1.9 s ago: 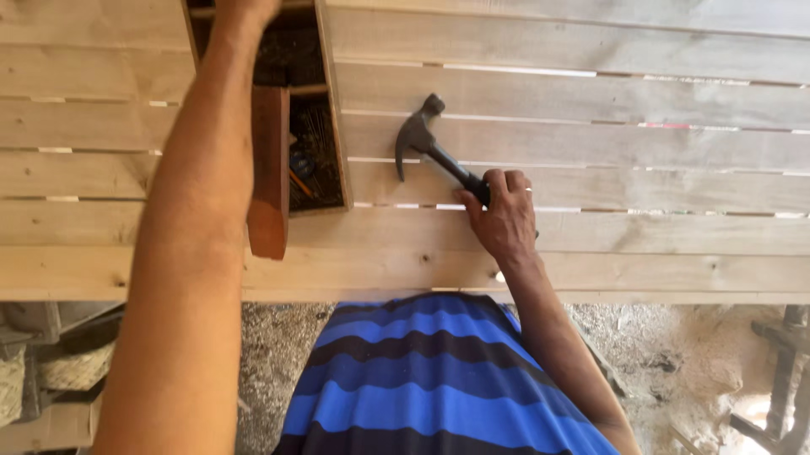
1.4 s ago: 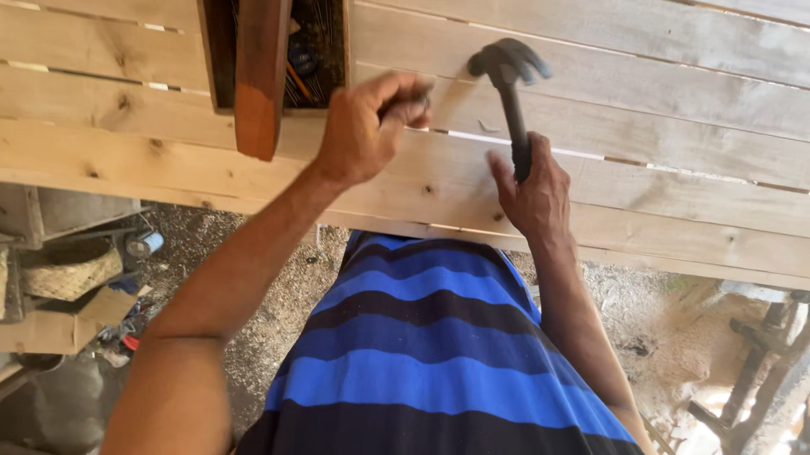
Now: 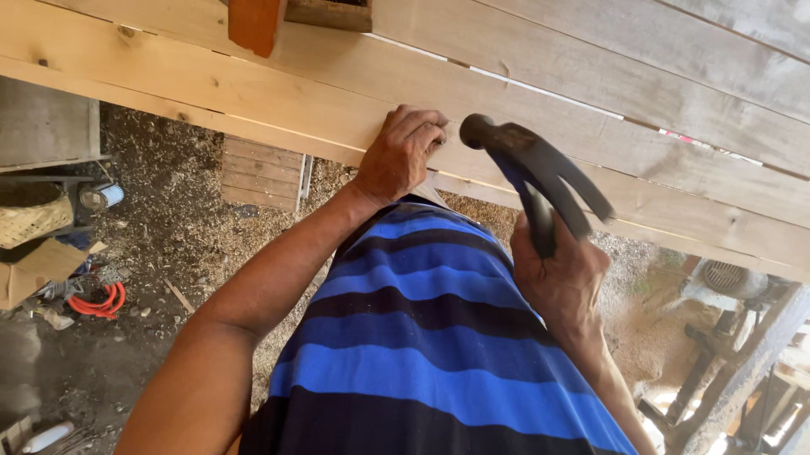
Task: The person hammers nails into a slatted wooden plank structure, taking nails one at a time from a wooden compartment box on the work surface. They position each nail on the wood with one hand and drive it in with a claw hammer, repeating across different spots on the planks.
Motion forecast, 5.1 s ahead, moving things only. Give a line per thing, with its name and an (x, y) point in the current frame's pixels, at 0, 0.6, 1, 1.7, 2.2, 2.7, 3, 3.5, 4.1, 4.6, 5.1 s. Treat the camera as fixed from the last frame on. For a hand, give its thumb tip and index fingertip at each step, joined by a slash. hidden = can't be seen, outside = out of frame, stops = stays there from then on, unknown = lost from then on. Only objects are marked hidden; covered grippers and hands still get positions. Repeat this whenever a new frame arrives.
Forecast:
black claw hammer: (532, 190) (516, 89) outside outside outside outside outside outside outside outside outside
left hand: (438, 145)/(439, 138) (427, 49)/(427, 23) outside outside outside outside outside outside outside outside outside
right hand: (523, 220)/(536, 212) (512, 131)/(530, 143) (495, 21)/(522, 37) (509, 25)/(528, 40) (500, 23)/(518, 41) (498, 20)/(517, 39) (493, 24)/(514, 45) outside outside outside outside

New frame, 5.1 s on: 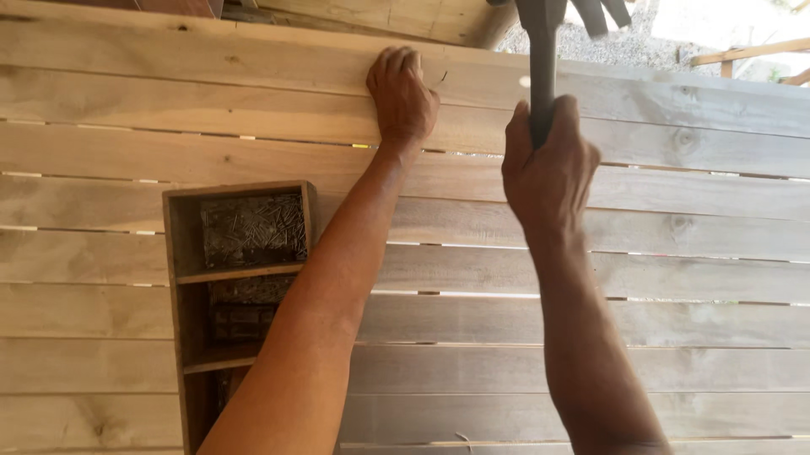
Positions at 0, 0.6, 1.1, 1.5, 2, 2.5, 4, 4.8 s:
black claw hammer: (542, 57) (529, 55) (521, 60) (527, 58) (475, 142) (466, 235) (474, 255) (539, 114)
left hand: (422, 75)/(421, 54) (418, 75)/(418, 51) (418, 74)/(419, 48) (419, 72)/(418, 49) (425, 136)/(413, 106) (273, 198)/(267, 198) (432, 110)/(432, 104) (448, 121)/(443, 124)
right hand: (518, 112)/(531, 133) (506, 102)/(511, 119) (500, 110)/(513, 123) (502, 107)/(514, 116) (477, 187)/(489, 189) (464, 273)/(479, 276) (467, 288)/(482, 299) (519, 172)/(533, 193)

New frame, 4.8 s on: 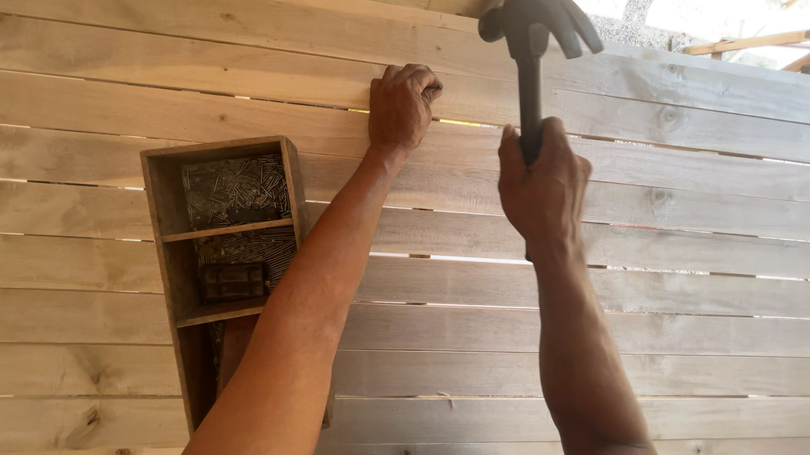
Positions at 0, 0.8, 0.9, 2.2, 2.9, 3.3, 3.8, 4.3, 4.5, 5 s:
black claw hammer: (529, 78) (482, 122) (485, 148) (445, 207) (445, 212) (450, 223) (524, 152) (513, 137) (493, 143) (462, 209)
small metal nail: hidden hidden hidden hidden (398, 115) (429, 123) (431, 134) (432, 134) (432, 134) (425, 139)
left hand: (440, 88)/(435, 91) (441, 90)/(437, 88) (442, 85)/(438, 85) (254, 141)/(236, 124) (398, 108)/(401, 109) (428, 130)/(427, 129) (432, 135)/(430, 135) (431, 137)/(430, 136) (432, 134)/(431, 135) (397, 129)/(401, 116)
right hand: (507, 136)/(520, 157) (476, 161)/(490, 177) (477, 188)/(491, 204) (432, 236)/(443, 247) (432, 243)/(447, 258) (435, 251)/(448, 271) (496, 203)/(509, 227) (496, 187)/(510, 207) (480, 193)/(487, 209) (454, 242)/(471, 256)

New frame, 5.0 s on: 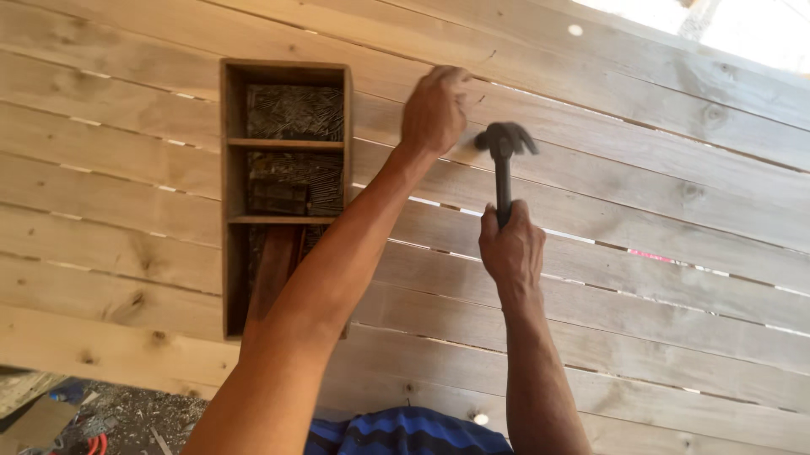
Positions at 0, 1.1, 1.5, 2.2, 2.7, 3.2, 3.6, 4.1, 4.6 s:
black claw hammer: (502, 174) (483, 191) (481, 225) (554, 172) (510, 166) (534, 157) (564, 155) (502, 184) (485, 218)
small metal nail: hidden hidden (457, 106) (467, 137) stops
left hand: (453, 90)/(459, 77) (303, 60)/(293, 46) (457, 104)/(461, 101) (467, 137)/(467, 136) (467, 136)/(468, 134) (469, 141)/(468, 140) (471, 141)/(469, 141) (455, 129)/(463, 120) (311, 103)/(305, 106)
right hand: (489, 205)/(502, 221) (473, 220)/(484, 232) (473, 251)/(483, 266) (529, 208)/(542, 232) (500, 203)/(511, 219) (514, 196)/(526, 210) (534, 200)/(542, 222) (487, 218)/(503, 231) (473, 244)/(486, 254)

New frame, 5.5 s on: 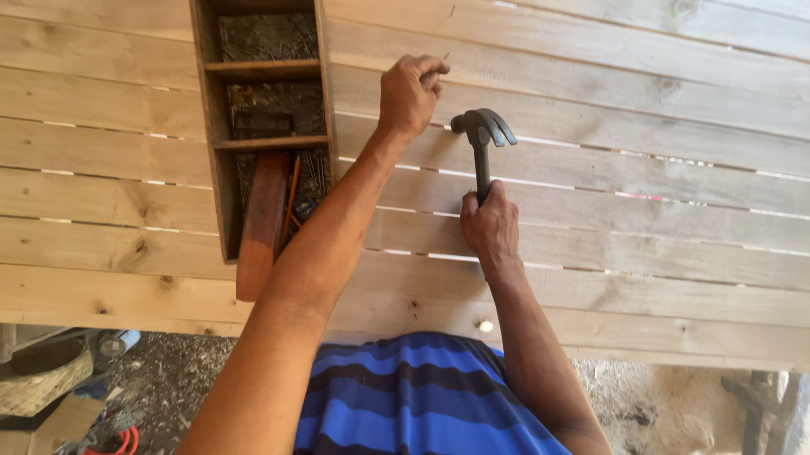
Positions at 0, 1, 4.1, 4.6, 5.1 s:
black claw hammer: (481, 161) (516, 105) (455, 166) (504, 198) (492, 202)
small metal nail: (440, 71) (444, 97) stops
left hand: (436, 66)/(445, 65) (446, 101)/(444, 96) unknown
right hand: (473, 188)/(483, 199) (502, 150)/(517, 167) (452, 197)/(464, 205) (488, 224)/(498, 245) (483, 227)/(496, 241)

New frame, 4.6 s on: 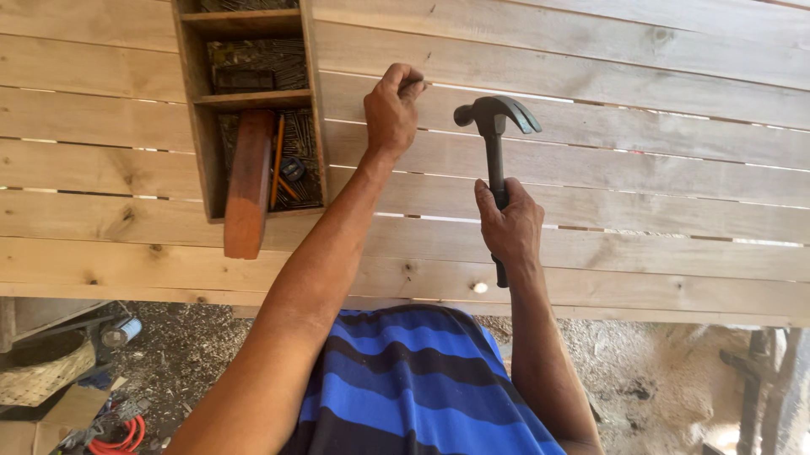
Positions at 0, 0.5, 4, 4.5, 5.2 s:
black claw hammer: (494, 154) (482, 161) (459, 172) (479, 199) (480, 178)
small metal nail: (424, 85) (424, 96) (424, 105) stops
left hand: (420, 82)/(420, 79) (420, 100)/(424, 92) unknown
right hand: (478, 182)/(490, 204) (474, 187)/(488, 203) (458, 202)/(473, 212) (472, 228)/(487, 240) (471, 209)/(482, 223)

